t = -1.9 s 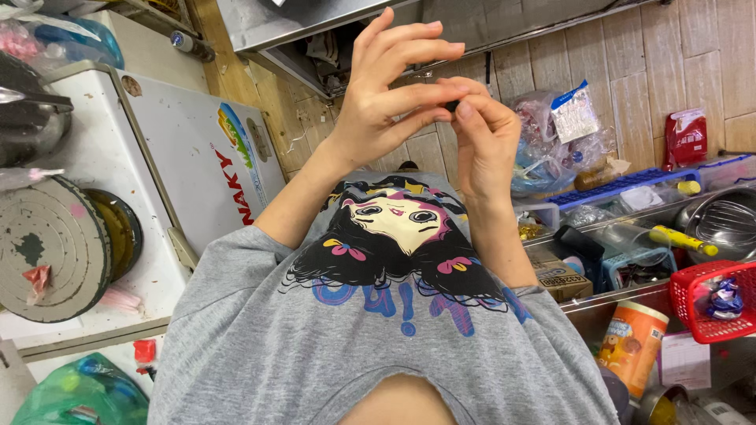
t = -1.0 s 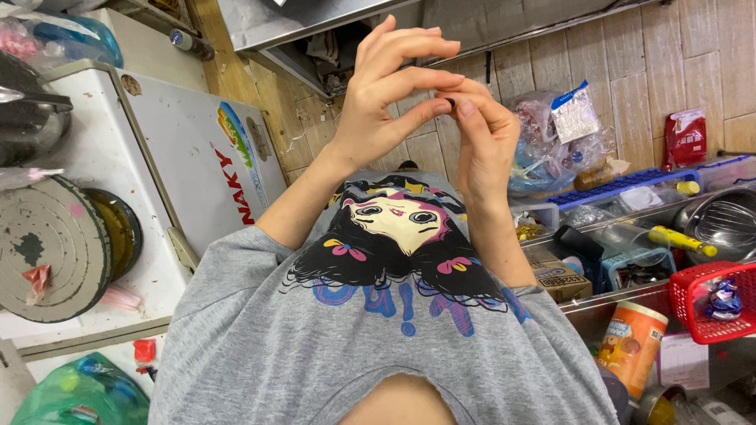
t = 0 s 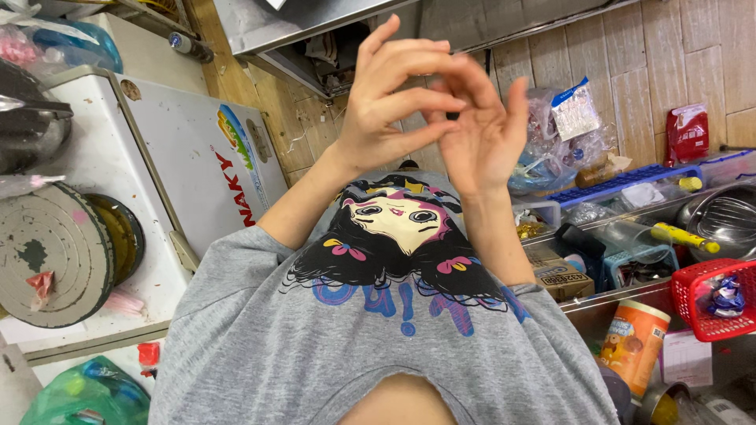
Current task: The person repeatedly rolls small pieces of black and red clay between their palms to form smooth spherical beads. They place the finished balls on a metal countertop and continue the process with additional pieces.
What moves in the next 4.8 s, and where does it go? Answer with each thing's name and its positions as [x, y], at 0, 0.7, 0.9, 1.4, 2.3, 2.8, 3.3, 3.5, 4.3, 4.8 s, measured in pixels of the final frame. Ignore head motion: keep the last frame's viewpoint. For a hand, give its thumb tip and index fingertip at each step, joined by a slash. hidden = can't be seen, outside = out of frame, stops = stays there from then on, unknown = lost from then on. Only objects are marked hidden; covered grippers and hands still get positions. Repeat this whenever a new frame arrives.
small black clay piece: [452, 116] [486, 160] [487, 161] [488, 160] [486, 157] [493, 159] [505, 154] [506, 153] [528, 131] [625, 13]
left hand: [453, 128]/[455, 105] [462, 210]/[481, 164] [462, 216]/[485, 165] [461, 219]/[486, 154] [455, 205]/[479, 138] [480, 175]/[486, 133] [500, 173]/[514, 144] [499, 174]/[509, 145] [523, 139]/[537, 111] [620, 11]/outside
right hand: [532, 81]/[466, 61] [625, 110]/[582, 20] [637, 125]/[597, 26] [634, 117]/[589, 21] [639, 122]/[598, 24] [644, 121]/[599, 24] [662, 125]/[612, 10] [661, 120]/[611, 11] [686, 94]/outside outside

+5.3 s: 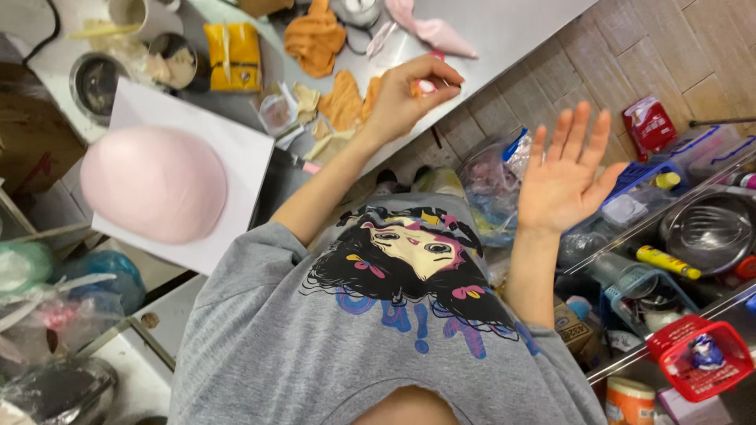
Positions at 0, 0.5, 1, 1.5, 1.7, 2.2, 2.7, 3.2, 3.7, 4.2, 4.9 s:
small black clay piece: [458, 154] [459, 50] outside outside outside outside [282, 312] outside hidden hidden hidden
left hand: [455, 93]/[457, 81] outside outside outside outside outside [284, 322]/[269, 323] outside outside outside outside
right hand: [626, 166]/[604, 118] [652, 49]/[628, 27] [642, 8]/outside outside outside [481, 35]/[473, 30] [283, 289]/[288, 296] outside outside outside outside

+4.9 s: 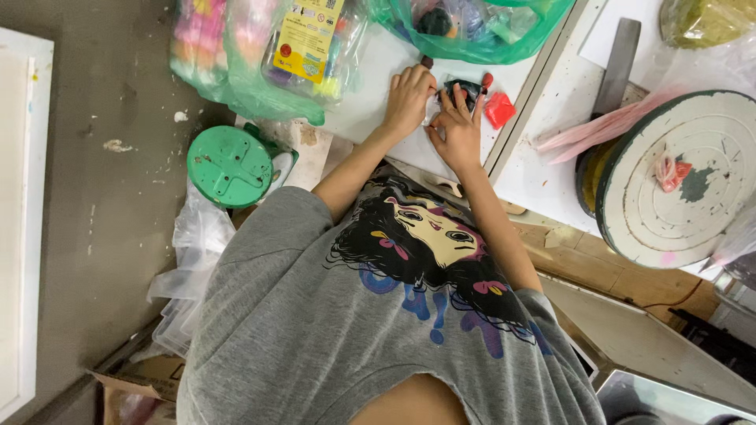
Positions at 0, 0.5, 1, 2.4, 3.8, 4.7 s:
small black clay piece: hidden [464, 93] hidden [616, 308] hidden outside
left hand: [433, 88]/[432, 84] [458, 98]/[467, 82] [464, 106]/[461, 93] [566, 331]/[616, 298] outside outside
right hand: [429, 129]/[435, 128] [469, 95]/[465, 90] [501, 109]/[468, 101] [674, 361]/[715, 294] outside outside

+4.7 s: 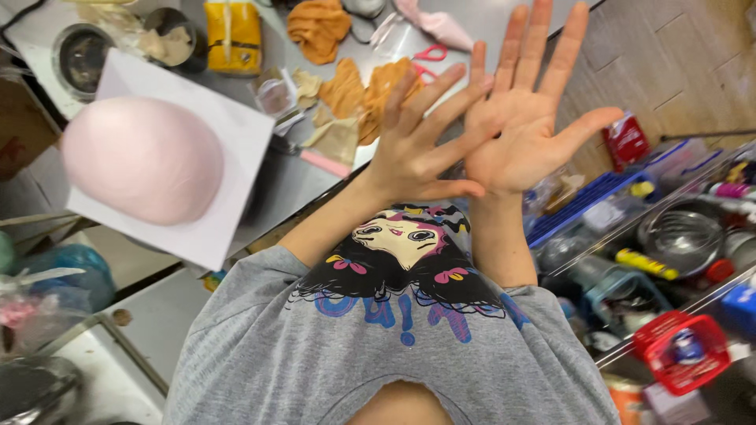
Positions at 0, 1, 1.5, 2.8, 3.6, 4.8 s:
small black clay piece: [496, 135] [608, 41] hidden [596, 66] [592, 59] hidden
left hand: [484, 198]/[491, 128] [590, 105]/[615, 27] [592, 117]/[624, 34] [593, 84]/[602, 40] [592, 68]/[598, 40] outside
right hand: [624, 116]/[581, 16] outside outside outside outside [693, 75]/[660, 38]

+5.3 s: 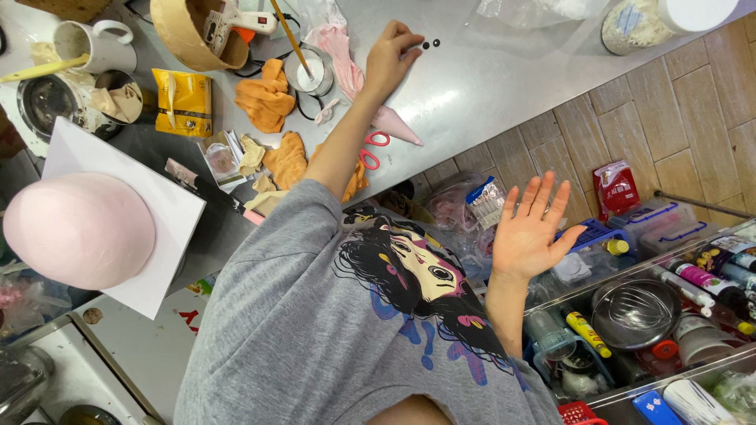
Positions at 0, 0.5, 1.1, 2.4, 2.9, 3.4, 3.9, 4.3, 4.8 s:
left hand: [420, 51]/[420, 40] [427, 61]/[419, 41] [427, 83]/[429, 48] [417, 60]/[415, 30] [417, 62]/[424, 43] [396, 62]/[389, 39] [401, 116]/[396, 103] [458, 89]/[424, 45] [461, 82]/[430, 40]
right hand: [585, 229]/[567, 183] [583, 222]/[564, 179] [580, 217]/[561, 178] [578, 221]/[560, 183] [546, 197]/[533, 164] [476, 48]/[481, 27] [469, 29]/[475, 20] [468, 31]/[474, 25] [469, 34]/[474, 27]

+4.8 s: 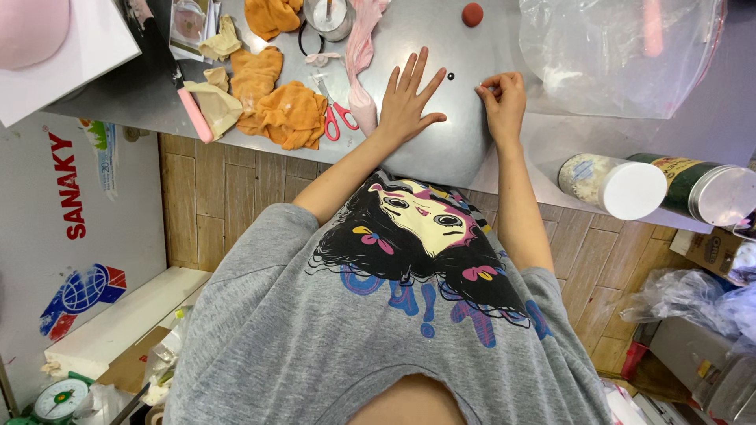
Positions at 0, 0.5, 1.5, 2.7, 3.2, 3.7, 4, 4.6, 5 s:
small black clay piece: hidden hidden [440, 74] [442, 70] [439, 61] [325, 101] [134, 159] outside outside
left hand: [446, 122]/[445, 69] [445, 118]/[446, 69] [434, 104]/[439, 69] [446, 78]/[439, 62] [442, 68]/[444, 56] [328, 117]/[310, 94] [130, 181]/[90, 154] outside outside
right hand: [477, 88]/[484, 87] [478, 89]/[486, 83] [478, 88]/[485, 71] [478, 90]/[484, 77] [492, 84]/[498, 72] [351, 93]/[337, 101] [157, 147]/[153, 149] outside outside

